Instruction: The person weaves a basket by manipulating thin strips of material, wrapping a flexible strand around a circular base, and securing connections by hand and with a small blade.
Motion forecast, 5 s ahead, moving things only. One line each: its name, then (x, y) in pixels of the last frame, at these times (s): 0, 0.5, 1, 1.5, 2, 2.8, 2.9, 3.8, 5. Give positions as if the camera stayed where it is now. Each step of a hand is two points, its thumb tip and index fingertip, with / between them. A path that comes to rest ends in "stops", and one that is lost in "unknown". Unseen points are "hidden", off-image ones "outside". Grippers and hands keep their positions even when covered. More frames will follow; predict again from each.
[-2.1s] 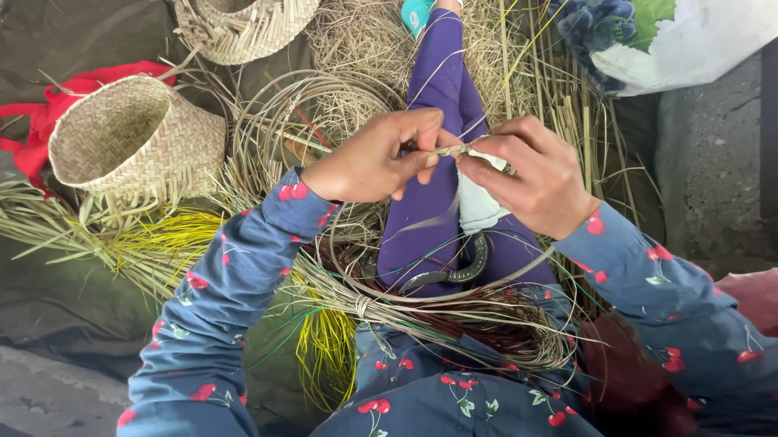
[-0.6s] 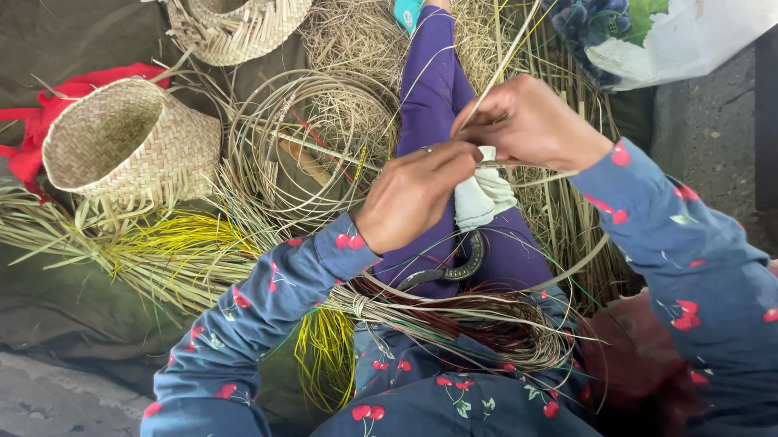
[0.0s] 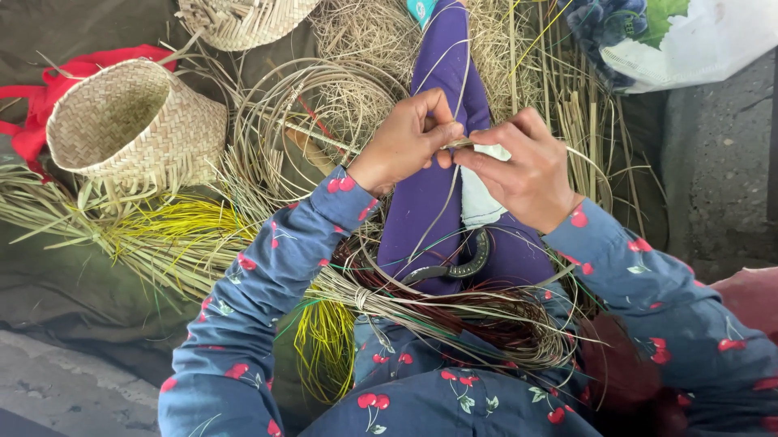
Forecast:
round cane hoop: (468, 221) (470, 223) (468, 218) (489, 225) (479, 227) (473, 218) (473, 219) (477, 221) (484, 219)
thin pale binding strip: (457, 168) (511, 130) (480, 137) (505, 106) (497, 112) (482, 99) (477, 100) (474, 113) (510, 121)
left hand: (463, 128)/(443, 132) (509, 109)/(518, 99) (496, 92)/(479, 95) (498, 104)/(490, 115) (497, 97)/(477, 111) (476, 103)/(475, 105) (480, 104)/(478, 107) (466, 110)/(452, 114) (478, 109)/(480, 122)
right hand: (453, 156)/(456, 154) (495, 127)/(489, 139) (484, 151)/(479, 150) (488, 119)/(491, 123) (517, 109)/(517, 117) (482, 123)/(481, 107) (478, 124)/(474, 112) (484, 115)/(471, 116) (535, 104)/(552, 74)

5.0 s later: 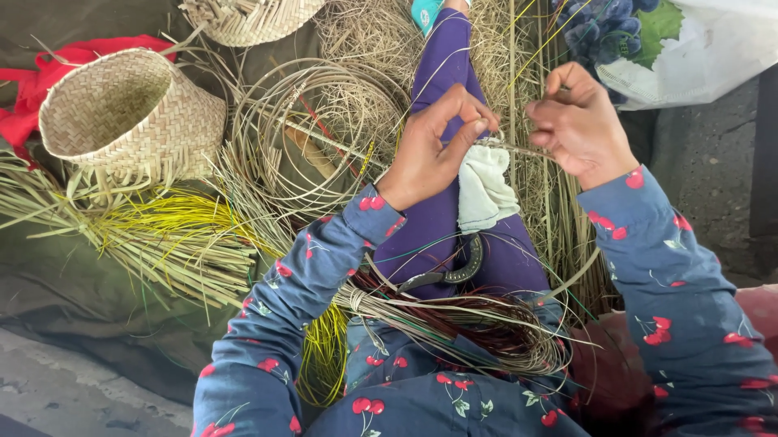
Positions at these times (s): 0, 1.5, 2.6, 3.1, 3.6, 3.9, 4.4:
round cane hoop: (483, 225) (480, 226) (474, 225) (465, 225) (460, 225) (458, 224) (466, 225)
thin pale binding strip: (511, 131) (498, 102) (468, 112) (453, 124) (457, 128) (451, 127) (463, 133)
left hand: (483, 118)/(483, 131) (475, 145)/(472, 143) (461, 132)/(461, 141) (448, 113)/(445, 98) (458, 133)/(458, 130) (452, 135)/(453, 135) (445, 132)/(444, 126)
right hand: (534, 116)/(551, 89) (482, 132)/(477, 139) (478, 109)/(479, 118) (468, 135)/(454, 122) (471, 126)/(464, 137) (469, 134)/(448, 131) (496, 133)/(488, 141)

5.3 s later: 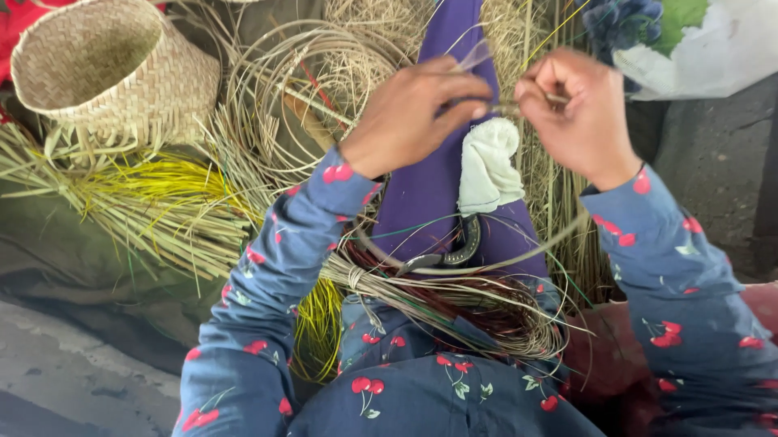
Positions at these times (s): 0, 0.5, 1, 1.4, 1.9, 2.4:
round cane hoop: (472, 189) (427, 138) (428, 148) (497, 126) (444, 133) (450, 134)
thin pale binding strip: (496, 104) (334, 160) (343, 159) (402, 188) (407, 191) (423, 208)
small knife with curved dark handle: (453, 257) (453, 257) (445, 250) (522, 236) (522, 228) (457, 202)
left hand: (487, 106)/(491, 97) (324, 154)/(325, 153) (350, 180)/(343, 167) (400, 198)/(403, 196) (406, 216)/(390, 172) (420, 213)/(414, 183)
right hand: (528, 85)/(547, 111) (478, 245)/(476, 244) (462, 264)/(455, 239) (520, 246)/(527, 244) (531, 254)/(529, 227) (478, 199)/(469, 175)

